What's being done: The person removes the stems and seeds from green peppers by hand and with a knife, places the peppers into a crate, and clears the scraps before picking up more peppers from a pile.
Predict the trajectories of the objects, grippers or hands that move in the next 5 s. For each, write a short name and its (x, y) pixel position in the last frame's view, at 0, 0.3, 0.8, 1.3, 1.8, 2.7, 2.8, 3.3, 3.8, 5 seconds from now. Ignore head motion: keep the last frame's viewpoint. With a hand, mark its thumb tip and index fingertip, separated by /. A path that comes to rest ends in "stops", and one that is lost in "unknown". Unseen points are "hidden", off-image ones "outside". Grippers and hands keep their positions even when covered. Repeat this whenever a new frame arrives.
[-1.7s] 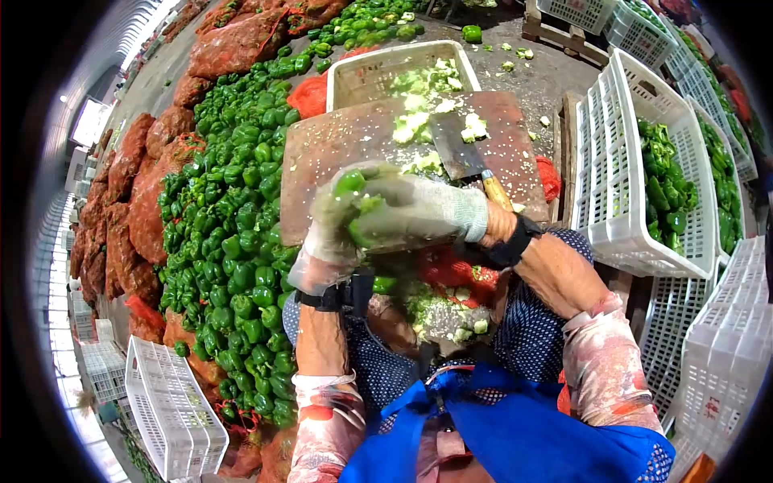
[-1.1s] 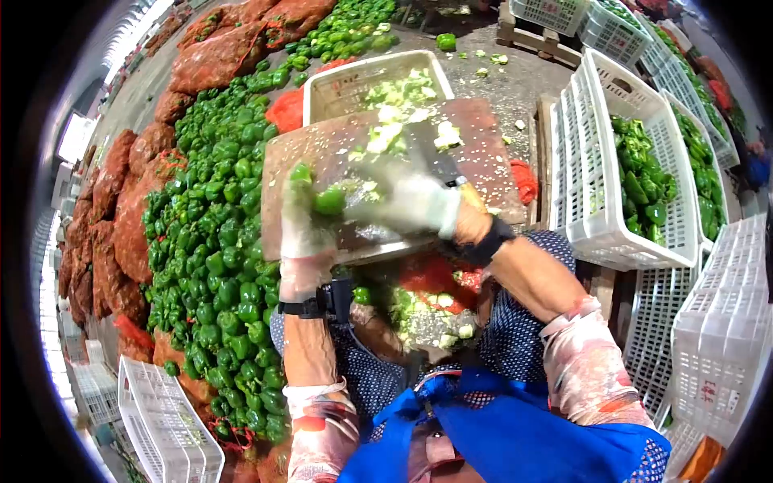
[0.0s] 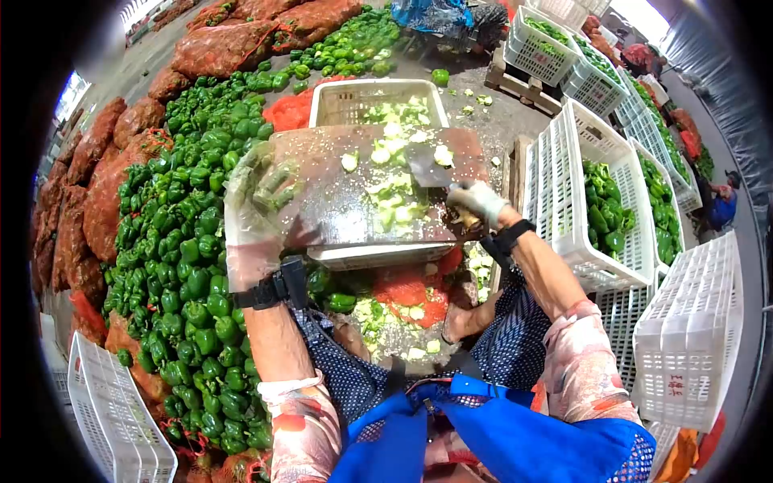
cleaver with wooden handle: (435, 176) (409, 152) (408, 127) (409, 120) (478, 141) (314, 193) (305, 215) (309, 224) stops
brown cutting board: (374, 187) (374, 187) (374, 187) (374, 187) (374, 194) (277, 250) (276, 253) (280, 262) (290, 252) (290, 258)
bunch of pale pepper scraps: (393, 187) (393, 187) (404, 106) (390, 105) hidden hidden hidden hidden hidden hidden
left hand: (244, 165)/(259, 149) (245, 162)/(261, 146) (262, 157)/(273, 147) (263, 155)/(270, 146) (245, 222)/(246, 219) (153, 296)/(164, 292) (154, 299)/(164, 296) (169, 303)/(177, 300) (177, 288)/(187, 285) (179, 298)/(189, 297)
right hand: (450, 196)/(457, 196) (465, 176)/(455, 151) (441, 142)/(440, 132) (430, 138)/(436, 128) (484, 160)/(481, 162) (352, 219)/(356, 210) (339, 227)/(344, 216) (341, 169)/(350, 168) (382, 136)/(382, 132) (363, 146)/(370, 144)

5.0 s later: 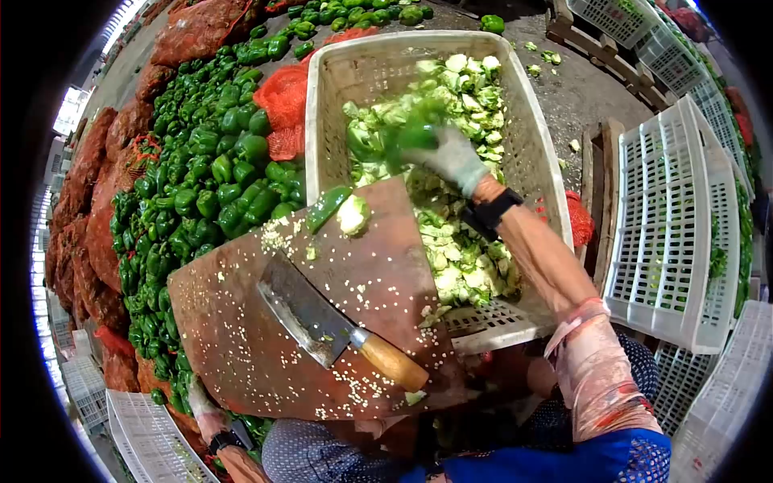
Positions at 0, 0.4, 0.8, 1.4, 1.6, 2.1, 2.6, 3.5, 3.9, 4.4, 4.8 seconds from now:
brown cutting board: (314, 314) (309, 310) (317, 310) (311, 316) (314, 319) (321, 326) (318, 316) (311, 301) (307, 316) (338, 264) (448, 222)
green pepper half with stem: (411, 139) (318, 263) (275, 222) stops
hollow green pepper half: hidden (362, 319) (619, 244) stops
green pepper half with white core: hidden (473, 182) (427, 186) (347, 196) (320, 284) (596, 196) stops
blocky green pepper half: hidden hidden hidden hidden hidden hidden (325, 85) (503, 161) stops
left hand: (194, 374)/(204, 365) (192, 371)/(204, 363) (196, 372)/(208, 364) (194, 373)/(206, 364) (195, 372)/(207, 365) (194, 369)/(205, 359) (189, 372)/(201, 365) (194, 375)/(206, 366) (198, 372)/(212, 366) (197, 353)/(192, 339) (239, 289)/(243, 279)
right hand: (402, 154)/(413, 141) (398, 337)/(381, 299) (445, 170)/(439, 149) (350, 223)/(329, 174) (328, 271)/(315, 216) (362, 166)/(370, 143) (336, 136)/(324, 116) (393, 195)/(404, 182) (381, 207)/(390, 185) (476, 147)/(474, 130) (606, 149)/(596, 141)

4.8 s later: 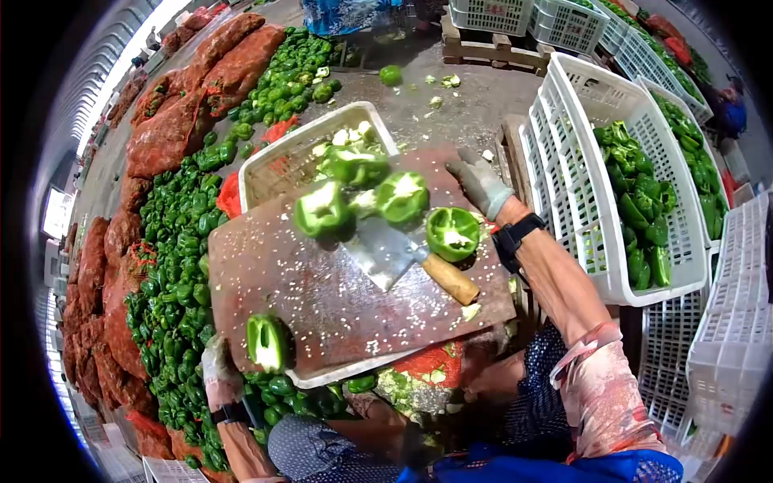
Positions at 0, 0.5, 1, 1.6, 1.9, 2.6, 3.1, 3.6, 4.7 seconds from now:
green pepper half with stem: (356, 167) (356, 167) (385, 184) (234, 338) (257, 335) (267, 364) (265, 346) (301, 292) hidden
left hand: (226, 346)/(228, 339) (212, 330)/(206, 315) (295, 375)/(288, 333) (199, 374)/(233, 326) (212, 371)/(246, 317) (211, 373)/(240, 328) (222, 339)/(242, 309) (188, 364)/(196, 317) (204, 351)/(228, 314)
right hand: (445, 161)/(450, 156) (402, 175)/(409, 146) (399, 171)/(394, 159) (273, 393)/(244, 346) (275, 383)/(250, 320) (279, 400)/(255, 364) (289, 375)/(257, 355) (296, 342)/(278, 309) (509, 210)/(517, 176)

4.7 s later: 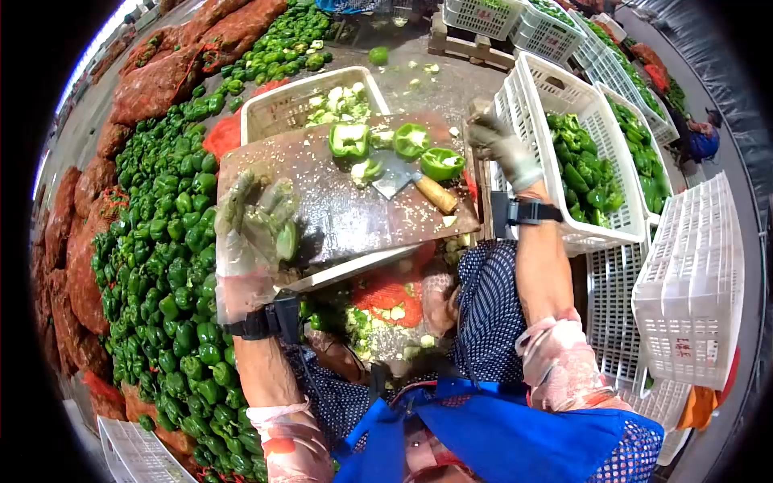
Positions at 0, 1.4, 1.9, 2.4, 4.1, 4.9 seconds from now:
hollow green pepper half: (442, 164) (293, 180) (284, 191) (264, 197) hidden hidden
green pepper half with white core: (411, 141) (411, 141) (411, 141) (411, 141) (411, 141) (306, 176)
left hand: (228, 194)/(253, 174) (275, 184)/(305, 176) (283, 184)/(296, 171) (232, 194)/(258, 173) (255, 190)/(280, 172) (264, 184)/(315, 165)
right hand: (474, 138)/(481, 121) (301, 212)/(302, 202) (296, 224)/(293, 205) (306, 212)/(297, 191) (479, 121)/(482, 112) (334, 161)/(326, 137)

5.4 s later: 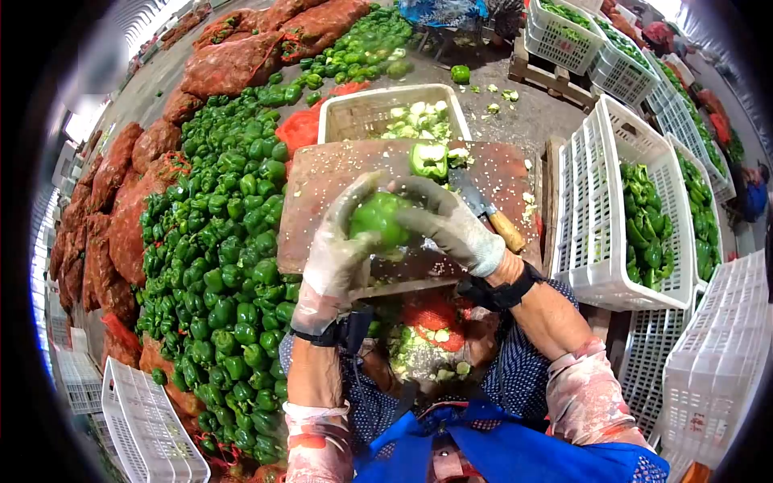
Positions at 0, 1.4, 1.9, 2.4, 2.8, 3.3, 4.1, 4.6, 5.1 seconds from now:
green pepper half with white core: (379, 221) (371, 234) (356, 238) (364, 207) (364, 228) (354, 217) (362, 243) (370, 242) (375, 256)
left hand: (377, 228)/(366, 180) (363, 231)/(369, 191) (335, 212)/(360, 187) (355, 210)/(371, 198) (343, 210)/(374, 204) (344, 207)/(355, 194) (361, 219)/(373, 212) (382, 236)/(389, 237) (374, 244)/(383, 235)
right hand: (403, 216)/(394, 189) (375, 216)/(370, 204) (383, 223)/(370, 203) (387, 215)/(389, 198) (386, 213)/(375, 210) (403, 198)/(393, 194) (369, 251)/(371, 219) (381, 260)/(389, 230) (393, 267)/(380, 241)

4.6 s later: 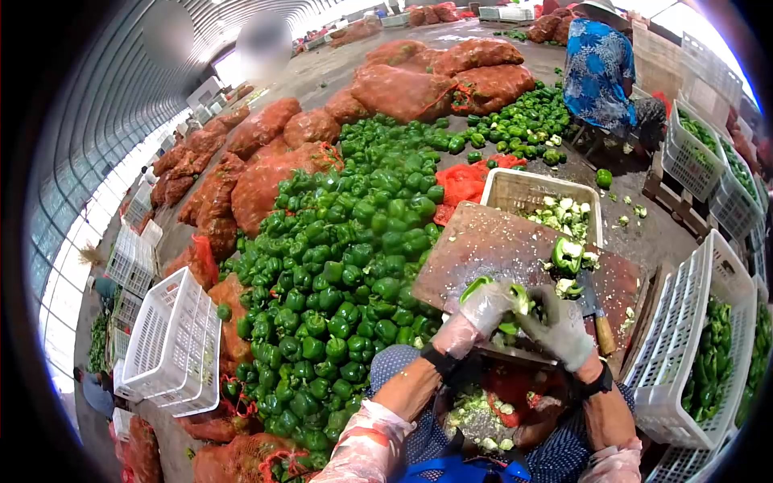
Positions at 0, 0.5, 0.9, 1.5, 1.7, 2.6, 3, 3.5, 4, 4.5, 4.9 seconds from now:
green pepper half with white core: (510, 302) (513, 314) (499, 299) (553, 287) (685, 271) hidden hidden hidden hidden hidden hidden
blocky green pepper half: (566, 256) (566, 256) (566, 256) (566, 256) (566, 256) (535, 241) (493, 270) (510, 283) (501, 277) (506, 277) (480, 264)
left hand: (522, 301)/(524, 304) (516, 305)/(524, 301) (503, 289)/(506, 286) (504, 271)/(509, 253) (479, 263)/(483, 240) (494, 253)/(506, 239) (480, 265)/(494, 242) (496, 267)/(516, 256) (508, 261)/(507, 251) (494, 260)/(506, 249) (446, 242)/(480, 238)
right hand: (520, 318)/(532, 298) (527, 325)/(524, 304) (558, 293)/(556, 275) (560, 282)/(556, 278) (695, 278)/(684, 266) (547, 266)/(543, 242) (511, 283)/(506, 268) (497, 299)/(495, 283) (517, 294)/(518, 280) (501, 301)/(504, 292) (534, 279)/(528, 261)

